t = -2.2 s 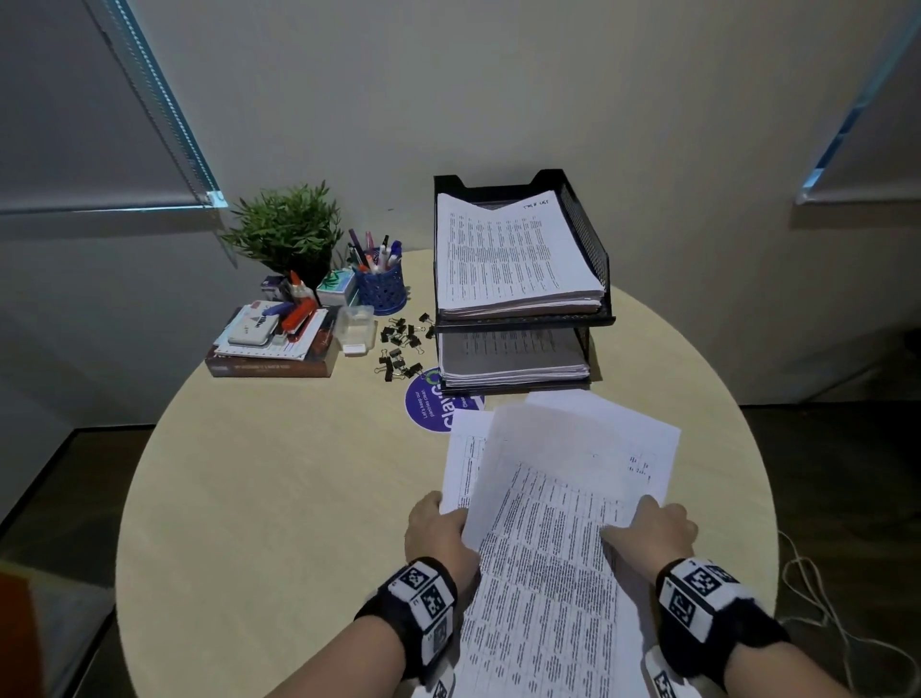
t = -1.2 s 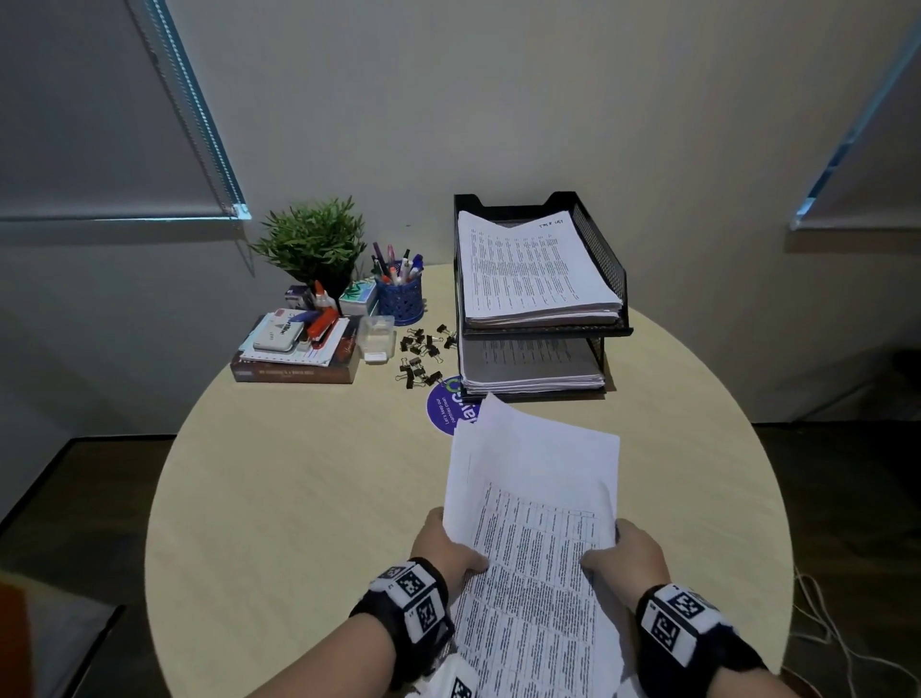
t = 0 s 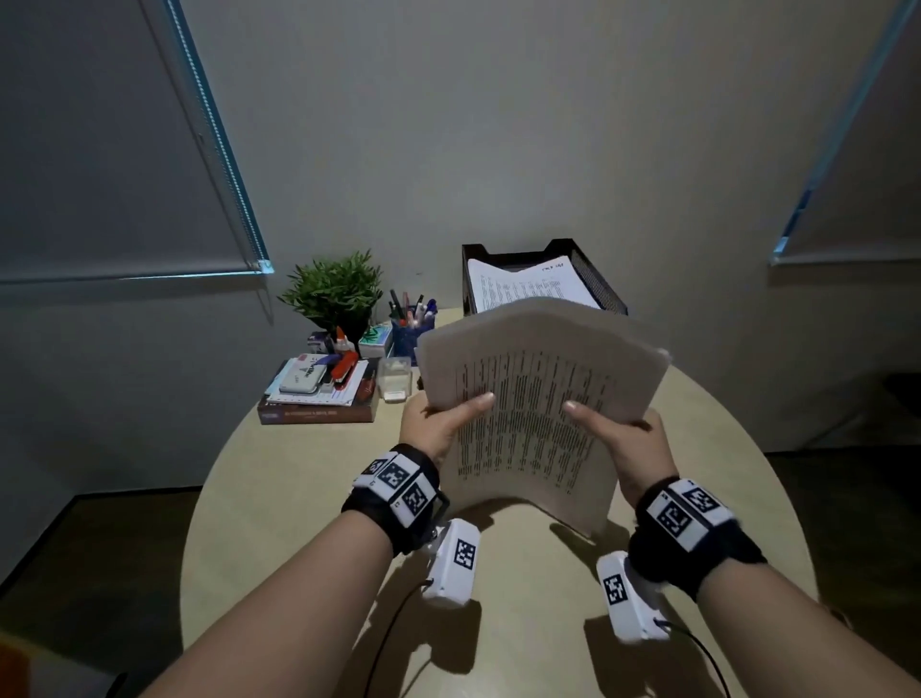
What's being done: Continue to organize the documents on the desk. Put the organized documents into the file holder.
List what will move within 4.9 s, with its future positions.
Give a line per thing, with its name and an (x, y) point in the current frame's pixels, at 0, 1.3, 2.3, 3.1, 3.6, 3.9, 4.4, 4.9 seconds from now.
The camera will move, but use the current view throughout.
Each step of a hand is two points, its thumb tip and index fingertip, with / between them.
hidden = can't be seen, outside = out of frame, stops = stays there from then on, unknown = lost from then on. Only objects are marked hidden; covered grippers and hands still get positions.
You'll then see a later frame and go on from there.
stack of printed paper sheets: (535, 410) (532, 426) (563, 447) (579, 494) (595, 487) (567, 418) (547, 392) (539, 398)
left hand: (493, 400)/(477, 376) (505, 429)/(476, 411) (520, 528)/(505, 521) (507, 599)/(533, 581) (540, 595)/(560, 565) (499, 480)/(508, 464) (483, 401)/(486, 390) (474, 414)/(481, 418)
right hand: (567, 407)/(577, 385) (566, 443)/(572, 425) (605, 522)/(604, 517) (638, 552)/(616, 534) (673, 543)/(629, 530) (615, 445)/(598, 432) (602, 394)/(599, 378) (601, 392)/(607, 390)

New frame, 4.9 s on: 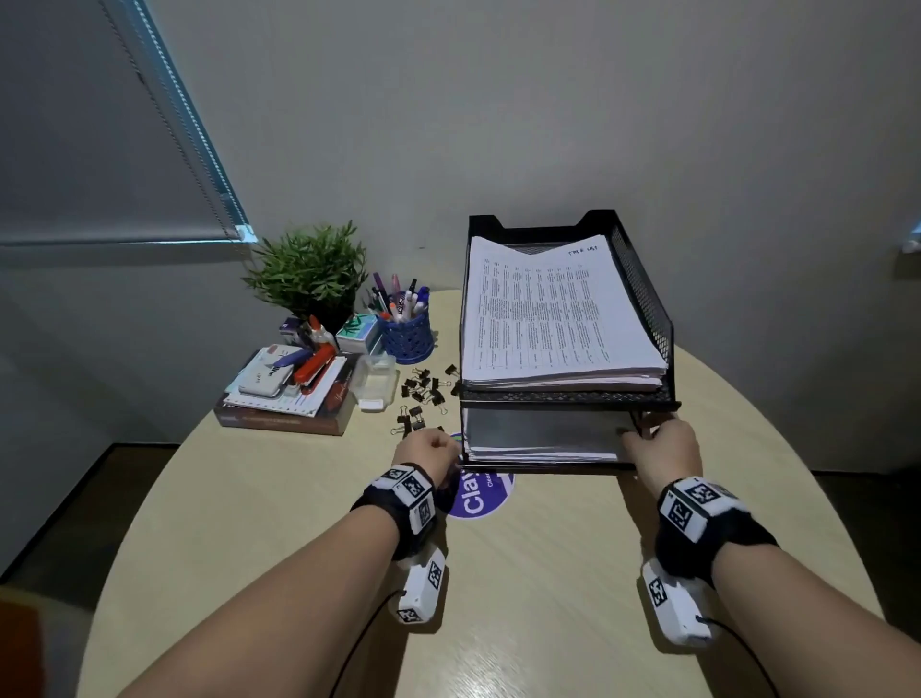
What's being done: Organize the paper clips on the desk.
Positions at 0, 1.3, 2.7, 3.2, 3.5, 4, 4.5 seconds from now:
black binder clip: hidden (418, 420) (410, 413) (400, 398) (356, 374) (356, 374) hidden
left hand: (454, 446)/(461, 454) (374, 395)/(371, 390) (388, 426)/(376, 426) (382, 396)/(386, 394) (392, 422)/(388, 422) (392, 428)/(392, 425) (370, 370)/(363, 370)
right hand: (625, 434)/(635, 430) (429, 427)/(432, 418) (424, 421)/(426, 420) (411, 410)/(414, 403) (379, 353)/(383, 346) (418, 412)/(425, 408) (400, 391)/(413, 394)

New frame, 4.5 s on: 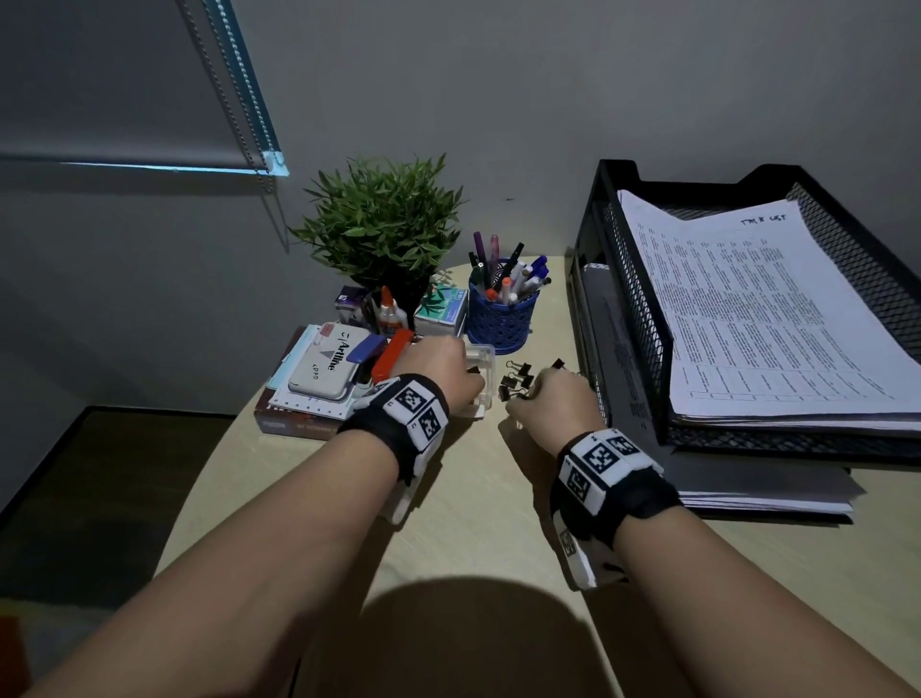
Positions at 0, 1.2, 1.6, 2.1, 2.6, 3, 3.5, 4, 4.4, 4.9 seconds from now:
black binder clip: (505, 391) (505, 391) (505, 391) (508, 394) (508, 436) (506, 437) (505, 434) hidden hidden hidden
black binder clip: (541, 382) (541, 382) (541, 382) (541, 382) (541, 382) (541, 382) (541, 382) (542, 382) (543, 381) (532, 405)
left hand: (475, 370)/(461, 367) (479, 431)/(485, 428) (476, 363)/(478, 351) (491, 433)/(502, 388) (482, 440)/(492, 428) (482, 426)/(483, 426) (466, 384)/(466, 369) (504, 439)/(520, 418) (511, 433)/(524, 411) (499, 434)/(498, 423)
right hand: (514, 400)/(532, 405) (516, 402)/(519, 395) (537, 378)/(533, 363) (555, 426)/(546, 408) (540, 412)/(532, 405) (517, 357)/(510, 345) (512, 436)/(511, 428) (552, 387)/(549, 372) (553, 396)/(545, 381) (539, 408)/(541, 403)

